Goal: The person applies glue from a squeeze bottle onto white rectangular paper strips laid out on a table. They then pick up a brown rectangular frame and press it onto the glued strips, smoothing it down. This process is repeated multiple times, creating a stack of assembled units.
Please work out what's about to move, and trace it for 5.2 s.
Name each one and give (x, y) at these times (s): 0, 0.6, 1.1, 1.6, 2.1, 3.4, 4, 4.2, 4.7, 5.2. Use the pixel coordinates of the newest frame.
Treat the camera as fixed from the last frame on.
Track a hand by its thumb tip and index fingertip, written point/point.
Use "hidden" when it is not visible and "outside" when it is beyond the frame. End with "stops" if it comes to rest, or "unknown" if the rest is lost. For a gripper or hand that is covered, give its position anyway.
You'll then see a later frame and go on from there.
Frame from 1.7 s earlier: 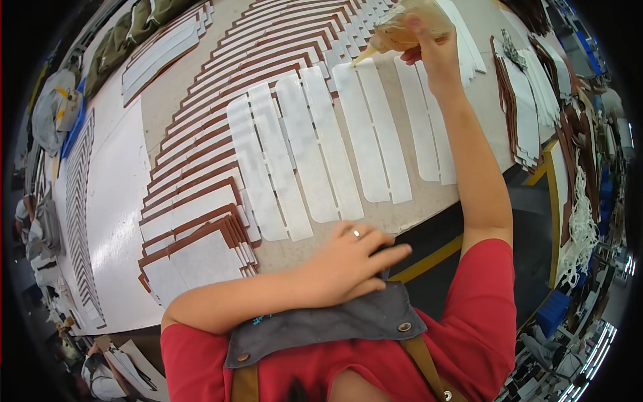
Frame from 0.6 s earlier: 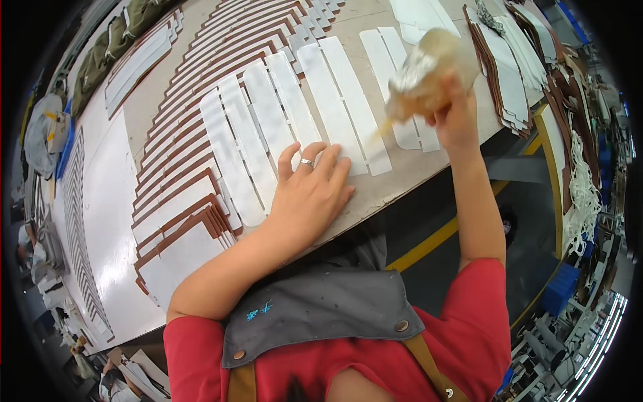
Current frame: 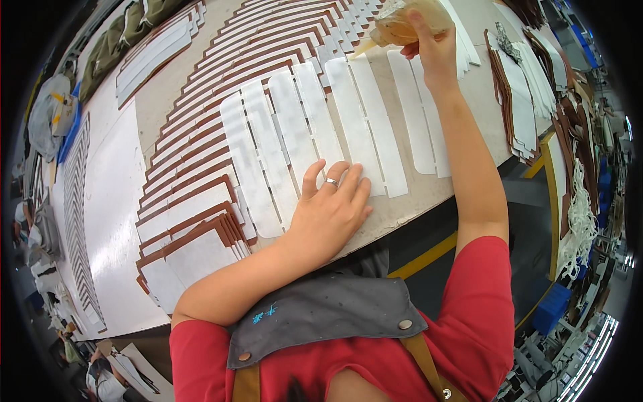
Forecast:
glue squeeze bottle: (407, 22) (442, 97) (466, 184) (440, 43) (420, 24) (499, 93) (458, 31) (461, 35) (478, 82) (503, 124)
left hand: (363, 207)/(361, 185) (360, 205)/(359, 183) (357, 203)/(361, 180) (360, 203)/(359, 182) (361, 206)/(361, 181) (360, 202)/(360, 182) (404, 178)/(404, 154) (403, 178)/(404, 154) (403, 175)/(404, 152) (402, 172)/(404, 152)
right hand: (409, 11)/(408, 18) (444, 96)/(444, 78) (434, 223)/(485, 148) (434, 46)/(444, 29) (414, 19)/(419, 12) (520, 98)/(491, 78) (460, 22)/(454, 26) (462, 27)/(457, 30) (485, 79)/(480, 74) (515, 123)/(504, 105)

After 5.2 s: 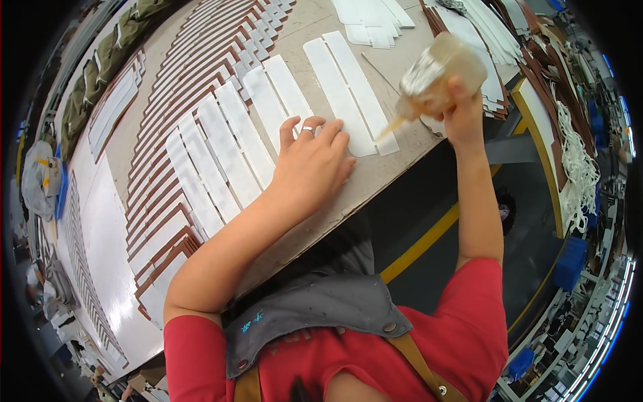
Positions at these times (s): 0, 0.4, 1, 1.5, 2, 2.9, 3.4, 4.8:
glue squeeze bottle: (440, 78) outside (403, 30) (447, 105) (478, 116) (393, 5) (430, 47) (417, 115)
white slotted paper strip: (199, 179) (199, 179) (199, 179) (199, 179) (199, 179) (199, 179) (199, 179) (212, 176)
left hand: (344, 161)/(341, 140) (345, 164)/(341, 142) (348, 163)/(340, 144) (343, 160)/(340, 139) (344, 159)/(339, 139) (348, 163)/(340, 147) (344, 158)/(339, 140) (233, 242)/(228, 237)
right hand: (450, 72)/(440, 58) outside (404, 24)/(407, 21) (439, 130)/(460, 77) (464, 135)/(497, 91) (386, 5)/outside (428, 44)/(440, 38) (389, 70)/(407, 40)

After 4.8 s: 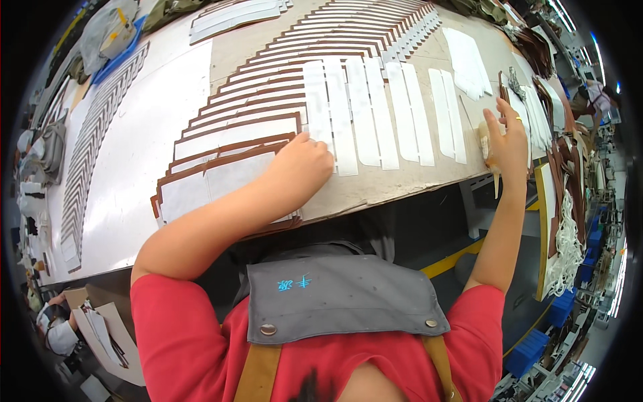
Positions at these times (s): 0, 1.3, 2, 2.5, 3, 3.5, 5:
white slotted paper strip: (330, 113) (222, 180) (230, 196) (231, 196) (227, 196) stops
left hand: (314, 175)/(312, 168) (171, 215)/(159, 214) (181, 230)/(182, 209) (184, 227)/(183, 203) (179, 225)/(180, 201) (181, 213)/(181, 203) (213, 221)/(224, 200)
right hand: (486, 112)/(498, 102) (295, 186)/(296, 154) (301, 201)/(285, 182) (304, 201)/(288, 183) (295, 201)/(279, 175) (297, 162)/(289, 145) (236, 170)/(234, 164)

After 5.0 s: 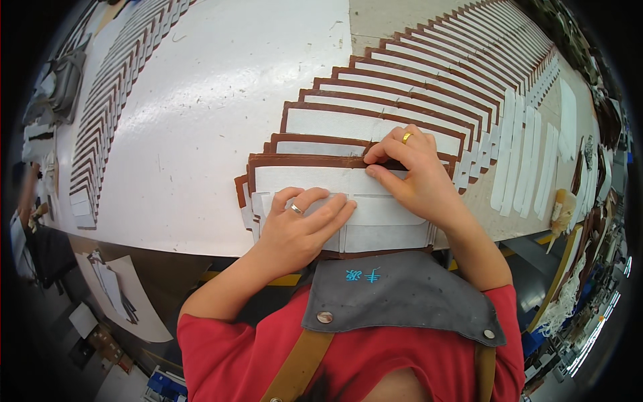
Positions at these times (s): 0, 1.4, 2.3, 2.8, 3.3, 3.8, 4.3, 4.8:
white slotted paper strip: (347, 196) (342, 197) outside outside outside outside outside outside
brown-edged rectangular panel: (345, 205) (344, 205) (359, 5) outside outside outside outside outside
left hand: (322, 222)/(348, 203) (319, 219)/(344, 202) outside outside outside outside outside outside
right hand: (374, 171)/(375, 165) (377, 177)/(377, 172) (450, 6)/(445, 6) outside outside outside outside outside

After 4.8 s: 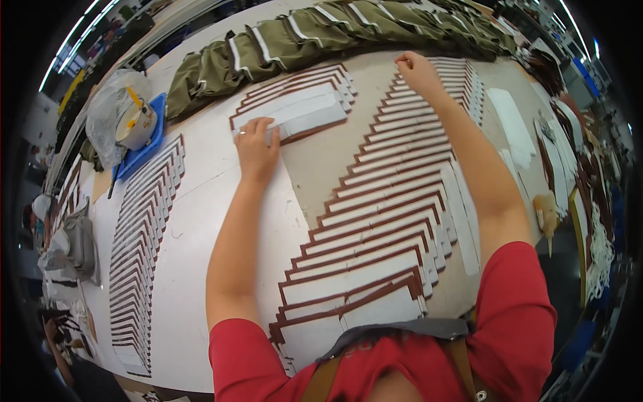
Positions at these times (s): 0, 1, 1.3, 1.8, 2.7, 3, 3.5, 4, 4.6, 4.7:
white slotted paper strip: (287, 107) (288, 136) (288, 136) (288, 136) hidden hidden hidden hidden hidden hidden
white slotted paper strip: (460, 213) (461, 225) (465, 223) (468, 223) (347, 311) (352, 326) stops
brown-edged rectangular panel: (289, 115) (290, 136) (290, 136) (290, 136) hidden hidden hidden hidden hidden hidden
left hand: (274, 130)/(270, 122) (310, 275)/(314, 263) (309, 309)/(310, 297) (297, 324)/(300, 312) (296, 343)/(285, 330) (306, 357)/(297, 357) (304, 356)/(301, 339) (306, 354)/(303, 337) (298, 354)/(298, 339) (296, 353)/(297, 339)
right hand: (397, 67)/(395, 66) (438, 176)/(438, 171) (445, 179)/(444, 178) (448, 171)/(449, 172) (431, 274)/(441, 244) (415, 317)/(416, 298) (412, 317)/(404, 303) (413, 315)/(406, 301) (409, 318)/(400, 300) (408, 318)/(399, 299)

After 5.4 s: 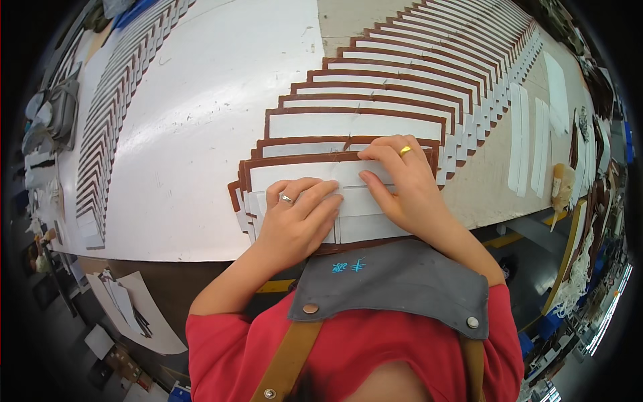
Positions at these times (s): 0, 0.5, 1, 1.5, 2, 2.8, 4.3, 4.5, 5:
white slotted paper strip: (340, 187) (341, 190) (342, 190) (341, 187) (339, 188) (348, 186) outside outside outside
brown-edged rectangular panel: (339, 200) (339, 200) (339, 200) (339, 200) (339, 200) (348, 199) outside outside outside
left hand: (327, 213)/(335, 200) (330, 215)/(339, 200) (331, 216)/(337, 203) (303, 211)/(314, 188) (289, 212)/(304, 188) (264, 178)/(240, 141) outside outside outside
right hand: (372, 174)/(370, 157) (360, 167)/(356, 161) (362, 167)/(360, 160) (364, 163)/(359, 153) (399, 210)/(392, 175) (371, 157)/(372, 152) outside outside outside

